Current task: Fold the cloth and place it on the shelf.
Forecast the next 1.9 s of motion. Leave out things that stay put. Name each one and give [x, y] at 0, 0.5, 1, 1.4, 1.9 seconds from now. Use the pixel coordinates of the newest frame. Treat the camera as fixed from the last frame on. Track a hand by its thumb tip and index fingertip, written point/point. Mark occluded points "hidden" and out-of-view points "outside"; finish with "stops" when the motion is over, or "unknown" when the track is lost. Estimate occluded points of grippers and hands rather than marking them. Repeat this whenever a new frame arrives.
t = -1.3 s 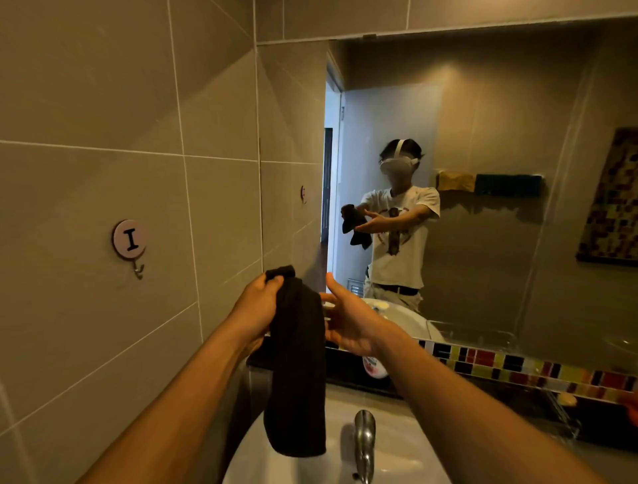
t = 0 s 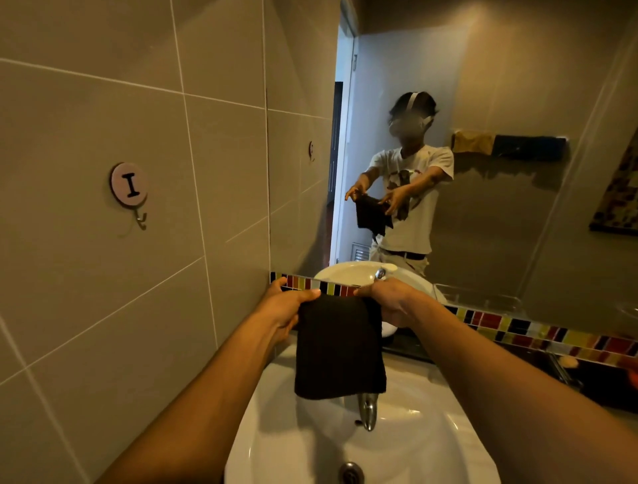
black cloth: [340, 345] [345, 338] [441, 358] [509, 340] [515, 324]
left hand: [318, 297]/[297, 279] [328, 300]/[332, 290] [416, 316]/[415, 316] [478, 307]/[478, 304] [484, 294]/[485, 296]
right hand: [353, 296]/[354, 294] [359, 320]/[357, 309] [452, 335]/[449, 331] [530, 324]/[520, 322] [535, 305]/[530, 308]

